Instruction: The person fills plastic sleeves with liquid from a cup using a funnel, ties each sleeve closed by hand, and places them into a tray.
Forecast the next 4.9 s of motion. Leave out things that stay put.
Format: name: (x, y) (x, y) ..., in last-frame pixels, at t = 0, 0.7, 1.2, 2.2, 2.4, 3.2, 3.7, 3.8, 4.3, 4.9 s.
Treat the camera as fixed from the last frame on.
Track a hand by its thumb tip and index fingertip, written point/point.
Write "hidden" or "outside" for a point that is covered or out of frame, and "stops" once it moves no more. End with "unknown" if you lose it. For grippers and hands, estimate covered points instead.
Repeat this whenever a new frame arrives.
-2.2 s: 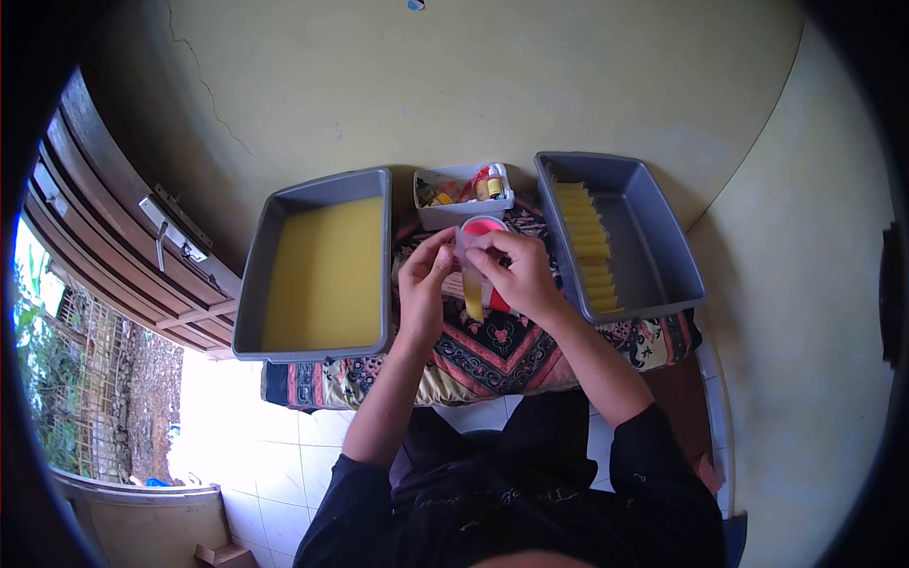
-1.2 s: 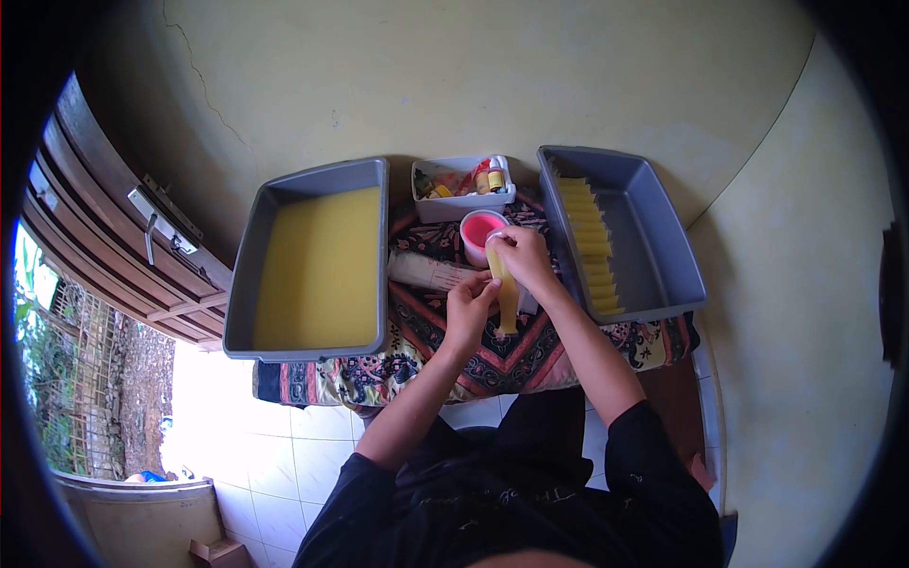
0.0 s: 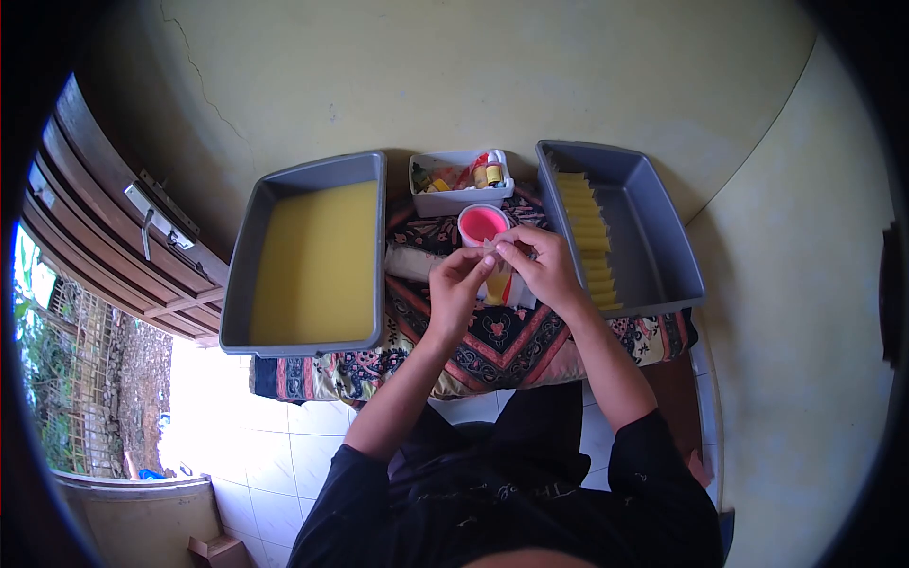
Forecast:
plastic sleeve filled with yellow liquid: (497, 281) (499, 283) (511, 292) (494, 276) (483, 277) (499, 338) (502, 337) (496, 330) (483, 320) (485, 296)
left hand: (489, 255)/(491, 246) (468, 242)/(481, 238) (496, 266)/(506, 270) (493, 256)/(492, 245) (476, 249)/(480, 241) (492, 319)/(514, 329) (500, 328)/(505, 336) (496, 313)/(502, 321) (482, 292)/(486, 306) (489, 297)/(486, 295)
right hand: (502, 240)/(497, 238) (506, 226)/(503, 224) (500, 220)/(504, 223) (504, 244)/(502, 241) (513, 240)/(511, 236) (519, 288)/(511, 294) (540, 261)/(533, 271) (536, 251)/(525, 252) (499, 279)/(492, 273) (499, 300)/(503, 296)

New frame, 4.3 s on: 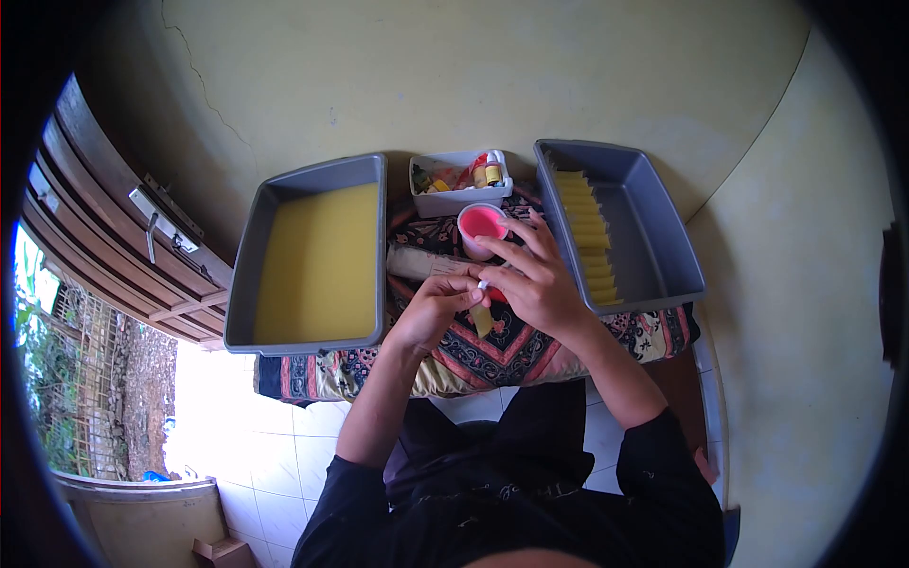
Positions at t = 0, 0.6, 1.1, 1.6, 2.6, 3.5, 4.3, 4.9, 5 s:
plastic sleeve filled with yellow liquid: (481, 315) (484, 292) (461, 310) (456, 316) (477, 304) (471, 335) (469, 311) stops
left hand: (481, 288)/(485, 301) (488, 292)/(485, 291) (480, 313)/(481, 303) (480, 311)/(478, 303) (480, 315)/(481, 304) (482, 315)/(481, 309) (481, 306)/(474, 299) stops
right hand: (497, 275)/(489, 269) (498, 295)/(501, 292) (503, 291)/(512, 307) (511, 274)/(505, 287) (488, 298)/(490, 297) (486, 317)/(489, 312) (492, 310)/(488, 299) (497, 293)/(495, 284) (496, 298)/(491, 287)

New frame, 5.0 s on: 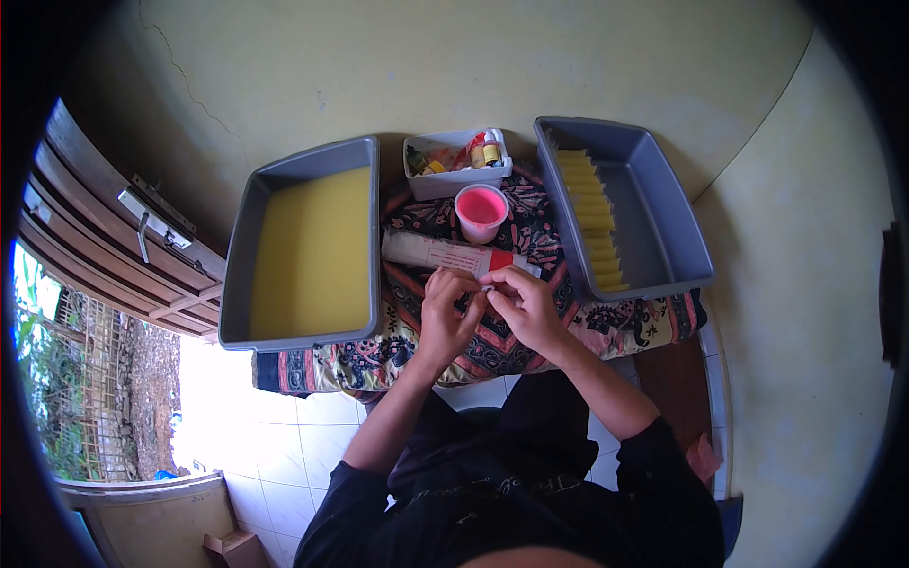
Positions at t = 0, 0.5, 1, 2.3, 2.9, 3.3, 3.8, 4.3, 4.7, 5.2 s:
plastic sleeve filled with yellow liquid: (470, 304) (473, 311) (475, 321) (472, 296) (470, 297) (471, 296) (492, 299) (474, 294) (483, 301) (478, 320)
left hand: (485, 296)/(479, 288) (479, 298)/(473, 289) (472, 302)/(474, 296) (481, 293)/(476, 285) (479, 292)/(477, 283) (478, 290)/(478, 283) (483, 297)/(471, 282) (493, 290)/(482, 277) (482, 268)/(473, 276) (483, 285)/(487, 285)
right hand: (496, 285)/(490, 274) (487, 291)/(486, 288) (486, 291)/(483, 298) (489, 279)/(484, 277) (487, 283)/(480, 279) (486, 280)/(481, 281) (498, 263)/(501, 271) (513, 245)/(516, 256) (500, 244)/(505, 256) (497, 237)/(502, 249)

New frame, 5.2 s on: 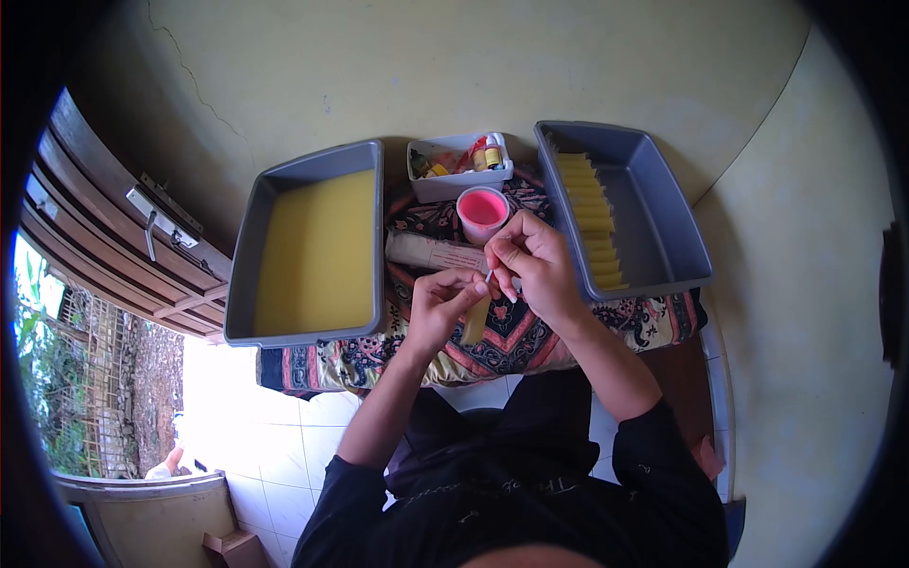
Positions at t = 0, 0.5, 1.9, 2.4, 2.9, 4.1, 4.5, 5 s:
plastic sleeve filled with yellow liquid: (477, 315) (480, 296) (612, 224) (601, 224) (598, 234) stops
left hand: (483, 282)/(487, 282) (492, 278)/(497, 272) (589, 216)/(586, 208) (577, 215)/(575, 214) (573, 214)/(570, 215) (560, 227)/(561, 219) (502, 280)/(505, 265) (519, 280)/(527, 252)
right hand: (496, 234)/(501, 246) (493, 227)/(498, 237) (633, 217)/(632, 211) (618, 227)/(616, 217) (615, 241)/(614, 233) (612, 215)/(610, 208) (535, 287)/(545, 270) (531, 276)/(537, 261)

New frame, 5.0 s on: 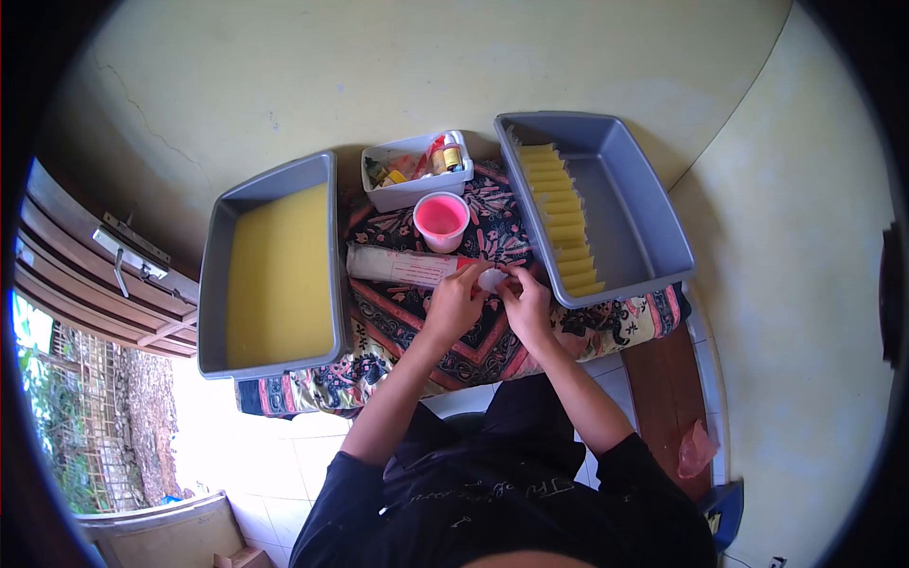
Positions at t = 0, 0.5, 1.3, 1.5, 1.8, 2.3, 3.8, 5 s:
clear plastic sleeve: (491, 280) (493, 278) (486, 280) (489, 281) (490, 276) (489, 274) (476, 278) (421, 328)
left hand: (485, 290)/(490, 260) (489, 279)/(491, 261) (476, 267)/(475, 264) (480, 270)/(477, 262) (484, 279)/(484, 260) (486, 279)/(488, 256) (416, 260)/(437, 252) (414, 282)/(419, 277)
right hand: (497, 283)/(503, 266) (502, 274)/(509, 273) (493, 290)/(499, 284) (491, 293)/(498, 278) (493, 285)/(500, 267) (498, 269)/(507, 266) (560, 248)/(544, 254) (423, 283)/(426, 275)

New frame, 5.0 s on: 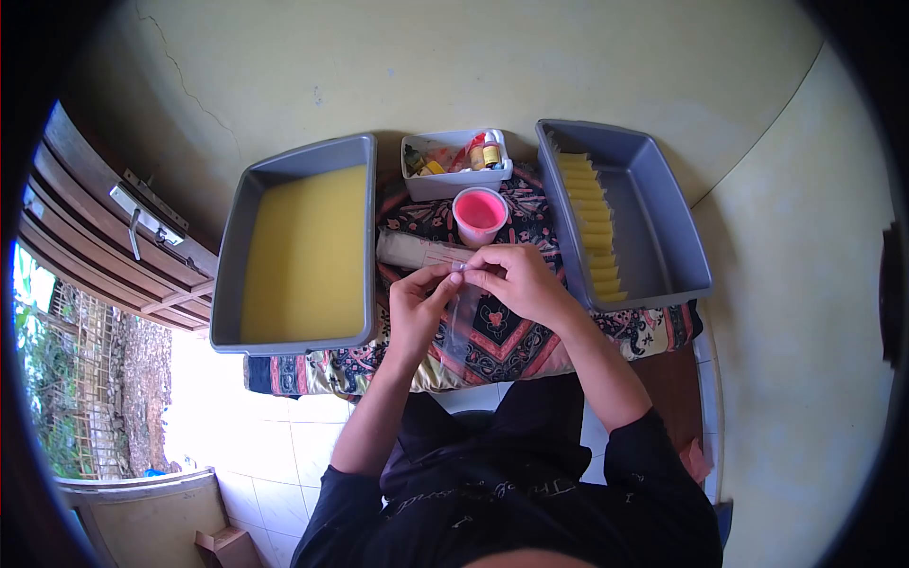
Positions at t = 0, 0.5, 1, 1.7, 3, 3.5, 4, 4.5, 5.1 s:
pink funnel: (480, 210) (478, 209) (487, 194) (516, 193) (475, 227) (446, 229) (444, 230) (477, 223) (494, 204)
translucent plastic cup: (479, 223) (479, 223) (479, 223) (479, 223) (479, 223) (484, 215) (485, 199) (502, 139) (503, 131)
left hand: (456, 272)/(460, 267) (450, 266)/(452, 263) (448, 261)/(447, 258) (460, 249)/(460, 245) (478, 260)/(472, 239) (457, 261)/(457, 246) (453, 265)/(452, 248) (480, 263)/(480, 246) (497, 242)/(493, 228)
right hand: (468, 273)/(471, 266) (477, 229)/(485, 216) (484, 212)/(491, 206) (527, 219)/(527, 210) (486, 256)/(486, 244) (501, 212)/(507, 226) (503, 206)/(503, 218) (537, 154)/(537, 180) (542, 145)/(559, 177)

